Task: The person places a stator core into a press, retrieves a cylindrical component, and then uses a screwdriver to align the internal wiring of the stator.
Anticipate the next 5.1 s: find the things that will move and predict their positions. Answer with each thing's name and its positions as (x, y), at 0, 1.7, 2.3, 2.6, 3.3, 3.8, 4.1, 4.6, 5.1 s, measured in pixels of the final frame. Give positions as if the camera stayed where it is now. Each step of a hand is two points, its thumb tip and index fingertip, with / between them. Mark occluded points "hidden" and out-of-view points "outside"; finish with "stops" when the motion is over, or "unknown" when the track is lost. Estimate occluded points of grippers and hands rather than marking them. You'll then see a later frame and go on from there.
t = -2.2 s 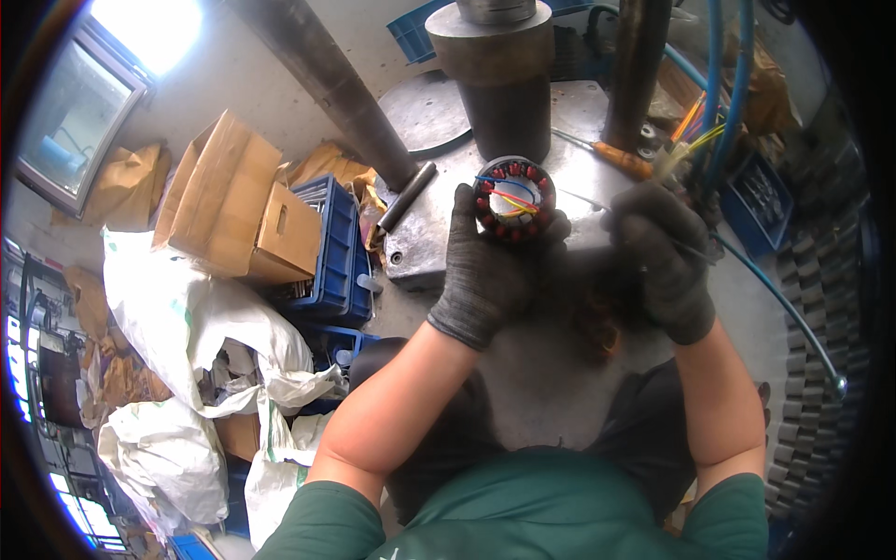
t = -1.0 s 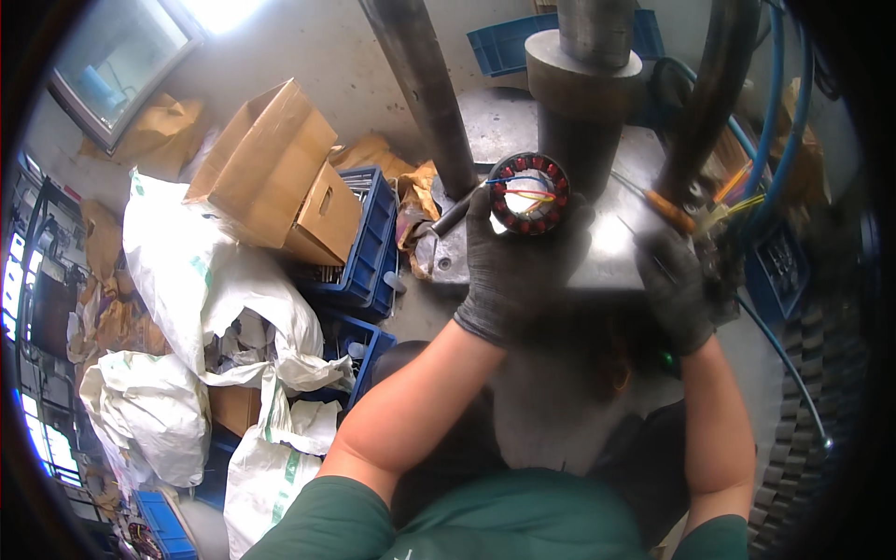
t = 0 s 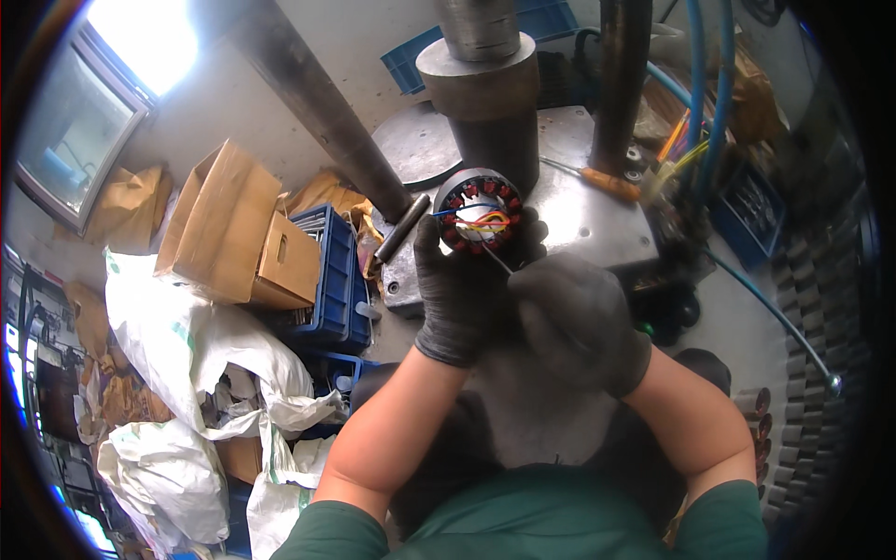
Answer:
stator core with red windings and coloured wires: (477, 211) (470, 215) (471, 214) (478, 217) (481, 218) (461, 214) (464, 206) (497, 219) (516, 6)
left hand: (416, 217)/(503, 198) (423, 217)/(491, 201) (413, 214)/(491, 200) (430, 218)/(494, 202) (428, 221)/(505, 209) (414, 213)/(477, 193) (417, 208)/(476, 187) (515, 254)/(470, 188) (544, 30)/outside
right hand: (530, 303)/(523, 280) (512, 320)/(508, 289) (514, 311)/(507, 289) (514, 304)/(509, 283) (499, 319)/(503, 298) (552, 309)/(544, 294) (594, 262)/(588, 258) (567, 238)/(564, 222) (557, 251)/(554, 223)

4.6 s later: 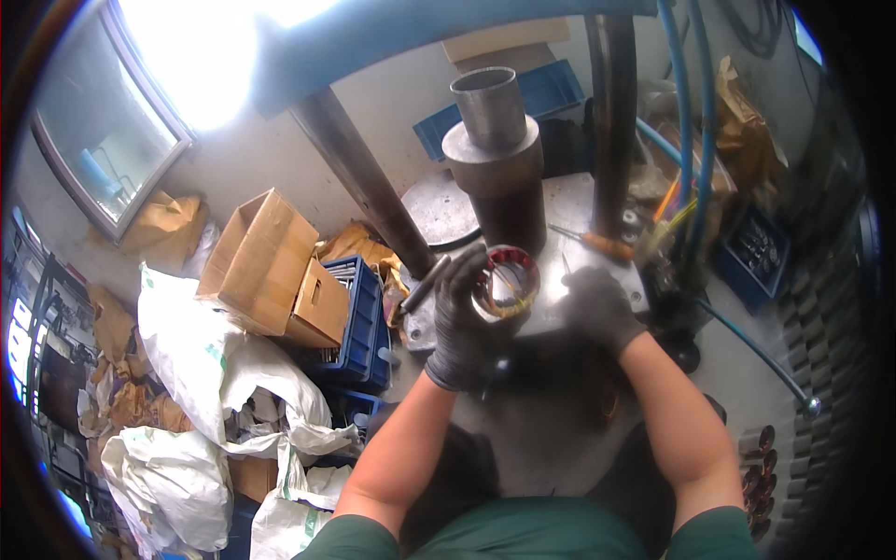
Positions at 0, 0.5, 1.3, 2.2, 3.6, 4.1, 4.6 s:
stator core with red windings and coloured wires: (504, 281) (513, 120) (466, 78) (476, 77) stops
left hand: (520, 310)/(482, 256) (534, 140)/(485, 91) (491, 80)/(454, 70) (499, 78)/(461, 69) (363, 338)/(342, 314) (398, 492)/(376, 485) (393, 471)/(379, 467)
right hand: (570, 297)/(568, 283) (561, 308)/(560, 284) (551, 322)/(552, 300) (546, 329)/(545, 307) (597, 358)/(586, 343) unknown

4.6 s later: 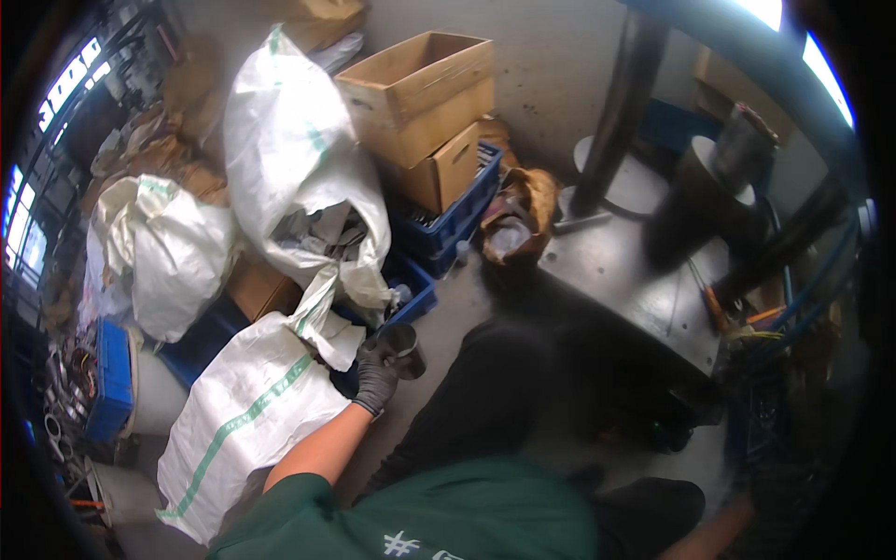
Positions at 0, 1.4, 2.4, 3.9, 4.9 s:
shiny steel cylindrical housing: (403, 351) (700, 70) (749, 88) (758, 98) (758, 99)
blue press lever with metal knob: hidden hidden hidden (721, 469) (747, 450)
left hand: (406, 359)/(394, 346) (717, 68)/(685, 53) (767, 102)/(742, 61) (760, 162)/(729, 108) (760, 162)/(727, 104)
right hand: (821, 423)/(829, 428) (827, 409)/(831, 409) (825, 412)/(835, 411) (684, 532)/(687, 544) (750, 504)/(756, 487)

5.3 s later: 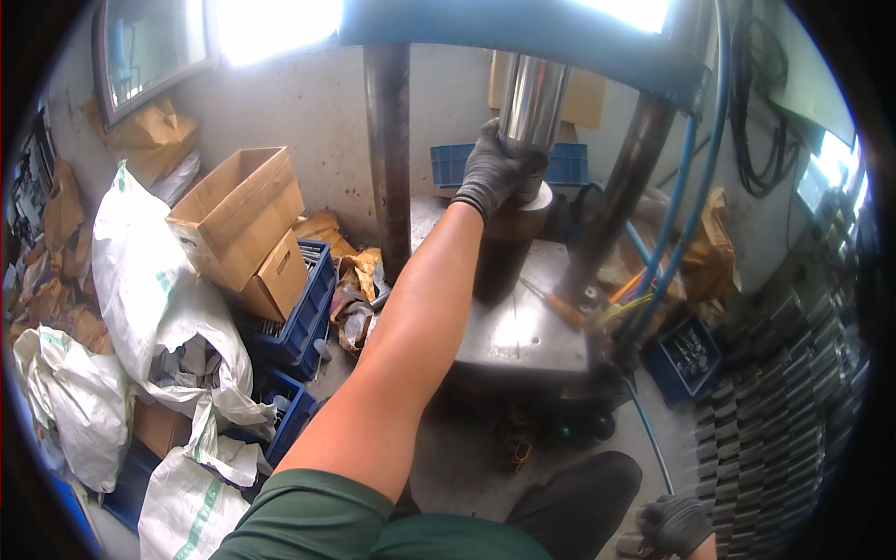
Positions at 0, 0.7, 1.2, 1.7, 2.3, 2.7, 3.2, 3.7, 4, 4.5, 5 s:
shiny steel cylindrical housing: (533, 104) (524, 109) (525, 115) (523, 126) (520, 133) (520, 140) (522, 143) (521, 145) (523, 144) (524, 144) (514, 142)
blue press lever with metal knob: (651, 437) (656, 401) (643, 433) (644, 433) (646, 431) (647, 429) (651, 416) (652, 425) (653, 418) (651, 413) (678, 362)
left hand: (544, 161)/(503, 123) (541, 167)/(505, 122) (542, 144)/(534, 132) (531, 146)/(518, 134) (538, 150)/(508, 130) (541, 160)/(510, 139) (538, 167)/(510, 149) (539, 173)/(512, 154) (537, 173)/(511, 153) (534, 172)/(510, 153) (536, 163)/(491, 131)
right hand: (651, 525)/(650, 516) (693, 425)/(695, 409) (637, 511)/(649, 512) (633, 506)/(652, 512) (646, 499)/(658, 506) (649, 500)/(659, 505) (671, 479)/(668, 465) (662, 496)/(658, 486) (674, 482)/(669, 474) (682, 472)/(678, 460) (725, 311)/(735, 289)

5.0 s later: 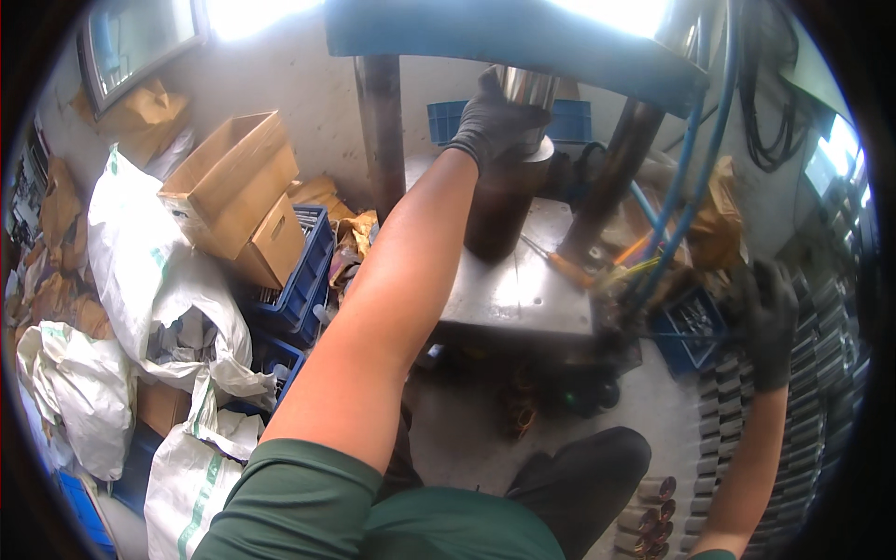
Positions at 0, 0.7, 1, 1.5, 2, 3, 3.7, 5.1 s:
shiny steel cylindrical housing: (525, 95) (494, 214) (491, 269) (443, 229) (462, 223) (650, 442) (587, 509) hidden
dull steel support sleeve: (521, 141) (506, 281) (499, 338) (464, 282) (545, 121) (518, 113) stops
blue press lever with metal knob: (693, 336) (691, 346) (686, 394) stops
left hand: (548, 117)/(501, 84) (521, 244)/(498, 198) (509, 279)/(488, 268) (463, 237)/(449, 224) (477, 232)/(455, 216) (495, 361)/(502, 326) (465, 329)/(459, 318) (358, 456)/(351, 451)
right hand: (745, 285)/(755, 263) (744, 307)/(751, 291) (603, 436)/(627, 393) (476, 322)/(510, 269) (545, 152)/(579, 106) (661, 477)/(660, 464) (595, 507)/(591, 507) (650, 475)/(649, 472)

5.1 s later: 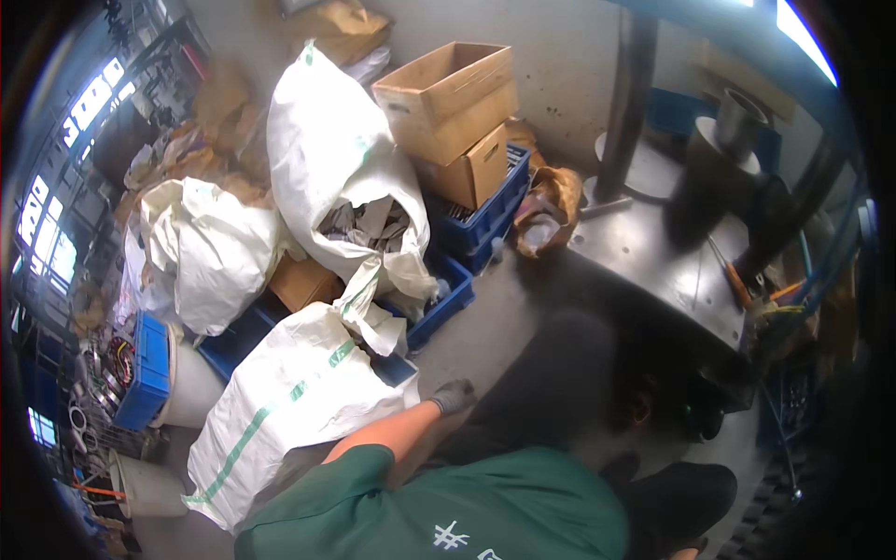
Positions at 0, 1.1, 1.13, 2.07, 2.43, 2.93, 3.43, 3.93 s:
white woven sack with green stripe: (294, 399) (308, 394) (307, 395) (295, 380) (318, 347) (318, 347) (318, 347) (301, 382)
second steel cylindrical housing: hidden hidden hidden hidden (454, 361) (514, 289) (485, 306) (480, 302)
crumpled wrapping paper: hidden hidden hidden hidden (454, 376) (514, 305) (498, 301) (510, 302)
left hand: (476, 391)/(470, 385) (353, 352)/(355, 339) (345, 352)/(349, 339) (361, 330)/(357, 319) (444, 357)/(443, 353) (509, 296)/(509, 290) (492, 293)/(501, 280) (394, 339)/(388, 333)
right hand: (696, 524)/(696, 521) (711, 443)/(707, 443) (710, 442)/(706, 441) (723, 433)/(720, 428) (720, 435)/(717, 428) (713, 439)/(713, 431) (499, 310)/(500, 250) (525, 284)/(518, 266)

